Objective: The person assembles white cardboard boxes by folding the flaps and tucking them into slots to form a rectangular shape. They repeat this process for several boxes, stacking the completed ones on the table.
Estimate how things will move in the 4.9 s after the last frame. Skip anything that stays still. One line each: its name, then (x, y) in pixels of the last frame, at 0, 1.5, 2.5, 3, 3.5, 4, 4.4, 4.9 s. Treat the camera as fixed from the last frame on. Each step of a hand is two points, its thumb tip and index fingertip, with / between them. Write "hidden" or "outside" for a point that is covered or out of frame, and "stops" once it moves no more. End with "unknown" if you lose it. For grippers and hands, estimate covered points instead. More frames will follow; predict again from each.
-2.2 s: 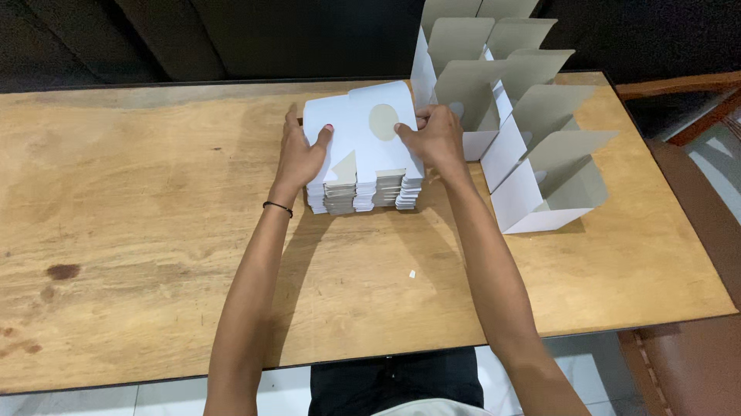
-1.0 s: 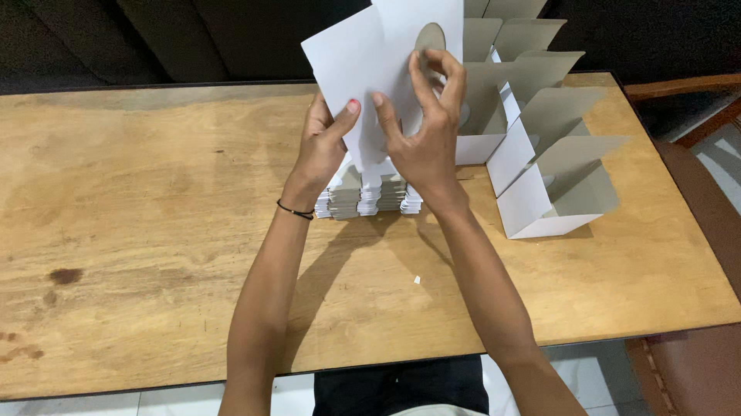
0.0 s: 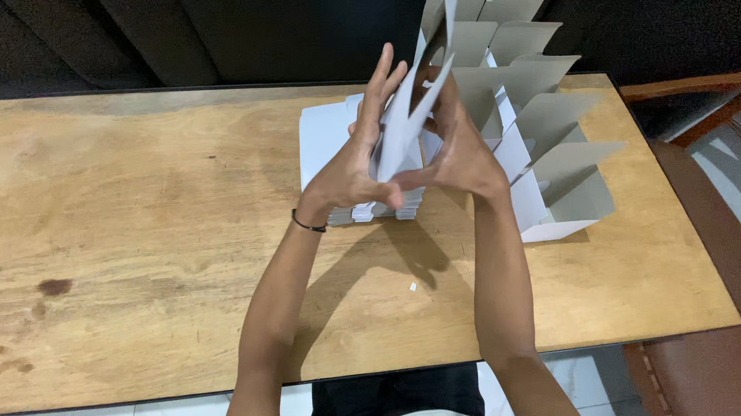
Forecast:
white cardboard box with oval window: (411, 98) (416, 116) (388, 73) (414, 65) (378, 95) (371, 100) (390, 88) (438, 71)
left hand: (399, 207)/(401, 68) (328, 93)/(342, 114) (291, 76)/(290, 115) (325, 80)/(356, 97) (378, 109)/(304, 55) (337, 77)/(378, 79) (343, 82)/(365, 70) (388, 118)/(385, 58)
right hand: (385, 191)/(408, 85) (514, 76)/(478, 73) (481, 92)/(494, 128) (506, 78)/(476, 82) (435, 126)/(416, 78) (398, 178)/(399, 100) (416, 131)/(429, 58) (503, 65)/(508, 42)

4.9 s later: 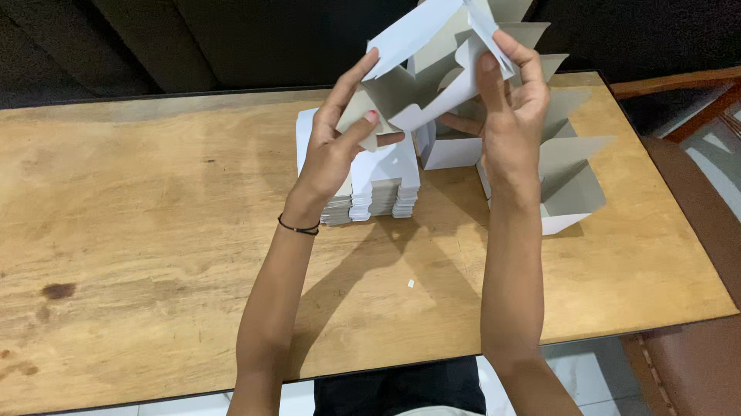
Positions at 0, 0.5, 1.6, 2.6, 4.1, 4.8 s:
white cardboard box with oval window: (426, 72) (396, 65) (353, 75) (397, 104) (399, 89) (396, 84)
left hand: (379, 118)/(375, 61) (376, 102)/(339, 57) (345, 119)/(306, 61) (378, 112)/(380, 128) (376, 125)/(362, 152) (418, 146)/(414, 144)
right hand: (487, 64)/(493, 43) (446, 71)/(462, 67) (383, 126)/(392, 116) (408, 116)/(405, 121) (438, 124)/(441, 116) (418, 122)/(419, 139)

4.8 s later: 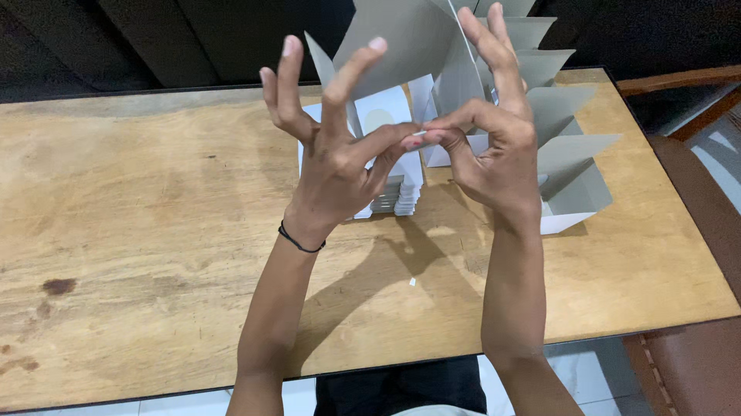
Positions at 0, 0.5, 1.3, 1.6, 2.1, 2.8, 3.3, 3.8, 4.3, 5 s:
white cardboard box with oval window: (399, 81) (416, 89) (450, 128) (440, 114) (420, 108) (430, 119) (427, 113) (405, 126) (406, 114) (420, 105)
left hand: (422, 145)/(418, 143) (411, 175)/(337, 57) (444, 194)/(440, 137) (426, 180)/(417, 122) (417, 176)/(379, 106) (407, 208)/(369, 66) (358, 101)/(361, 60) (364, 94)/(339, 53) (349, 94)/(353, 74) (356, 99)/(369, 80)
right hand: (422, 121)/(423, 137) (536, 132)/(545, 53) (501, 103)/(495, 113) (507, 84)/(511, 131) (481, 111)/(463, 81) (447, 202)/(509, 27) (425, 164)/(481, 59) (404, 155)/(435, 84) (408, 146)/(445, 79) (415, 145)/(470, 75)

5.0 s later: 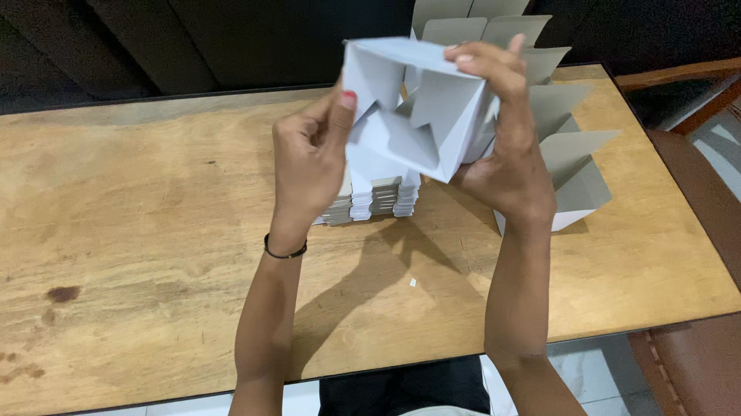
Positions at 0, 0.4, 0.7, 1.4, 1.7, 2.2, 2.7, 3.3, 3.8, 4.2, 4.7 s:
white cardboard box with oval window: (415, 106) (405, 111) (392, 127) (401, 73) (406, 77) (408, 83) (378, 103) (399, 127) (402, 124) (398, 129) (402, 124)
left hand: (351, 102)/(363, 83) (340, 95)/(342, 65) (326, 91)/(329, 66) (374, 115)/(382, 125) (408, 133)/(400, 114) (390, 124)/(395, 112) (351, 112)/(364, 93) (380, 118)/(398, 133) (386, 117)/(372, 158) (373, 119)/(392, 135) (393, 132)/(392, 121)
right hand: (410, 146)/(462, 75) (405, 149)/(449, 77) (391, 161)/(425, 91) (414, 200)/(459, 57) (447, 90)/(484, 69) (450, 93)/(451, 68) (432, 149)/(412, 61) (423, 146)/(441, 122) (417, 134)/(440, 122) (408, 159)/(416, 129) (404, 153)/(438, 81)

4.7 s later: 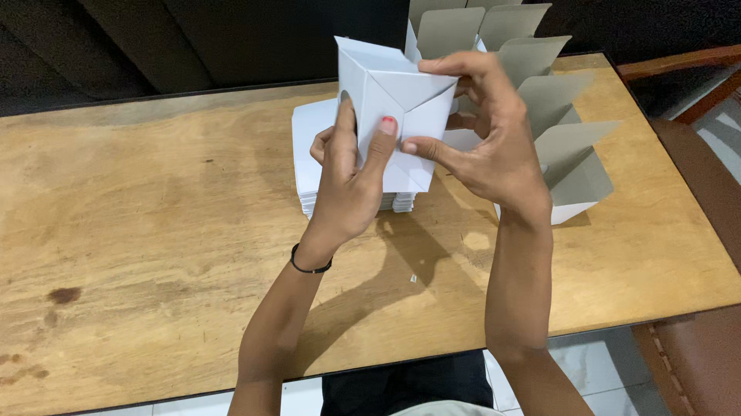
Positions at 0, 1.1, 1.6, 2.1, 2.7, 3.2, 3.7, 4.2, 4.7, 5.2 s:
white cardboard box with oval window: (396, 119) (365, 97) (340, 79) (331, 83) (319, 77) (427, 109) (414, 110) (408, 138) (473, 126) (510, 154)
left hand: (387, 128)/(387, 117) (424, 148)/(397, 127) (400, 135)/(386, 111) (379, 130)/(361, 101) (336, 130)/(306, 98) (401, 168)/(378, 164) (383, 180)/(320, 36) (379, 226)/(343, 59) (430, 183)/(432, 119) (470, 231)/(453, 161)
right hand: (398, 149)/(432, 74) (438, 80)/(408, 101) (419, 105)/(410, 61) (410, 119)/(401, 68) (414, 146)/(386, 66) (465, 146)/(434, 92) (431, 168)/(459, 37) (423, 214)/(479, 30) (444, 207)/(552, 106) (456, 209)/(569, 172)

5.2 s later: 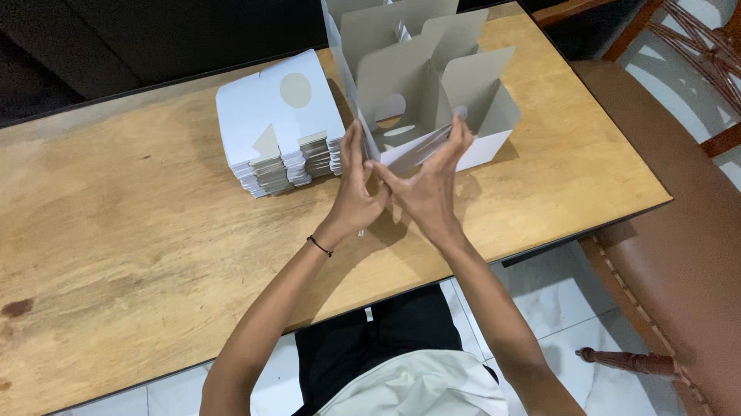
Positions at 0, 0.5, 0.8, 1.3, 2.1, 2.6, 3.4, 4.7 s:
white cardboard box with oval window: (405, 106) (392, 118) (386, 115) (387, 112) (387, 109) (386, 113) (361, 112) (361, 112)
flat white box blank with oval window: (278, 114) (278, 114) (278, 114) (278, 114) (278, 114) (278, 114) (278, 114) (246, 96)
left hand: (391, 189)/(360, 124) (374, 175)/(358, 133) (373, 170)/(353, 133) (379, 164)/(354, 132) (380, 163)/(352, 131) (375, 174)/(353, 141) (238, 155)/(245, 150) (203, 137)/(210, 136)
right hand: (369, 170)/(458, 113) (385, 175)/(430, 127) (386, 189)/(408, 145) (388, 182)/(401, 146) (387, 184)/(396, 147) (388, 188)/(401, 155) (294, 128)/(307, 119) (307, 90)/(314, 99)

